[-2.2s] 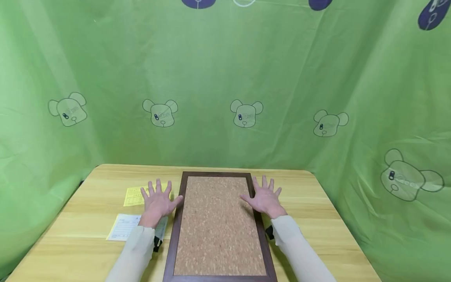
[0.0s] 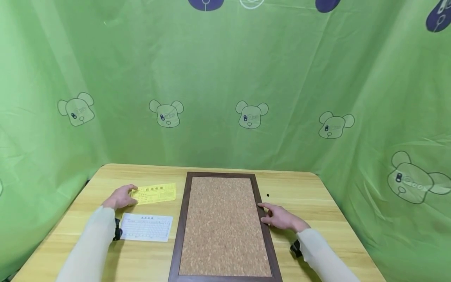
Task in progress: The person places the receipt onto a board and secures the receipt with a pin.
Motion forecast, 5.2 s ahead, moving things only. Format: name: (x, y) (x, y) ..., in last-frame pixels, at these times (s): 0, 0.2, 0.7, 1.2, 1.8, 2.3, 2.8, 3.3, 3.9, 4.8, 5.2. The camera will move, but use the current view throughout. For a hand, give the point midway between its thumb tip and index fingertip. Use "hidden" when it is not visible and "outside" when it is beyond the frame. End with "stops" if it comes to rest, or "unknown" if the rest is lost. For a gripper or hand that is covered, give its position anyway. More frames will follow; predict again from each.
yellow paper receipt: (154, 194) (154, 194) (154, 194) (155, 193) (155, 191) (156, 190) (159, 187) (166, 183) (187, 182) (191, 186) (194, 187)
left hand: (150, 195) (150, 194) (150, 196) (151, 196) (152, 195) (152, 193) (154, 189) (166, 183) (183, 181) (186, 184) (188, 187)
right hand: (270, 209) (269, 209) (269, 209) (269, 209) (270, 209) (269, 209) (269, 209) (256, 202) (225, 190) (220, 188) (222, 187)

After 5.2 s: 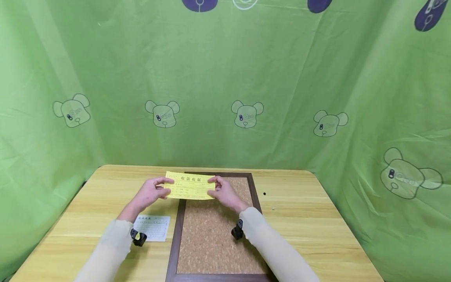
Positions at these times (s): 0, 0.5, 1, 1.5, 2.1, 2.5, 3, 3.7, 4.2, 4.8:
yellow paper receipt: (190, 186) (199, 188) (207, 191) (211, 195) (214, 198) (215, 197) stops
left hand: (185, 186) (193, 188) (201, 191) (206, 194) (209, 197) (209, 195) stops
right hand: (219, 186) (228, 187) (235, 189) (239, 192) (242, 195) stops

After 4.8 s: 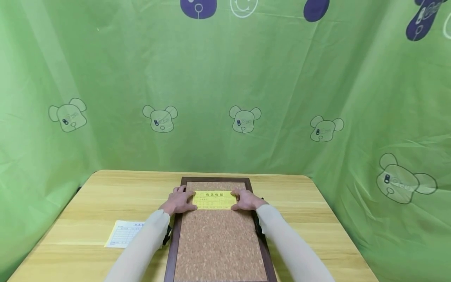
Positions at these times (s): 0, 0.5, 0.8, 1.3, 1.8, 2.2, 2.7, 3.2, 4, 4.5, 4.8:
right hand: (242, 199) (243, 200) (244, 199) (243, 198) (245, 199) (244, 199) (253, 191) (275, 192) (282, 211) stops

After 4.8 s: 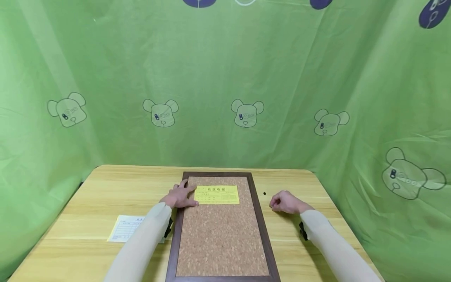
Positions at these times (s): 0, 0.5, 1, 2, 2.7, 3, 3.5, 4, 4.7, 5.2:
small white push pin: (272, 208) (272, 208) (271, 207) (266, 205) (262, 200) (260, 198) (252, 194) (240, 193) (229, 192) (224, 192)
right hand: (282, 207) (282, 207) (281, 205) (276, 203) (272, 199) (270, 197) (263, 192) (251, 192) (240, 190) (237, 191)

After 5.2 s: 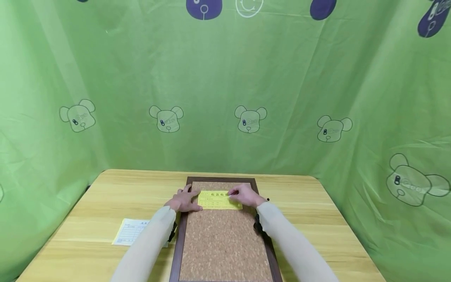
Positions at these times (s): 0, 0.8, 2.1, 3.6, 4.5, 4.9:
small white push pin: (228, 197) (223, 196) (217, 194) stops
right hand: (240, 195) (233, 195) (230, 192) stops

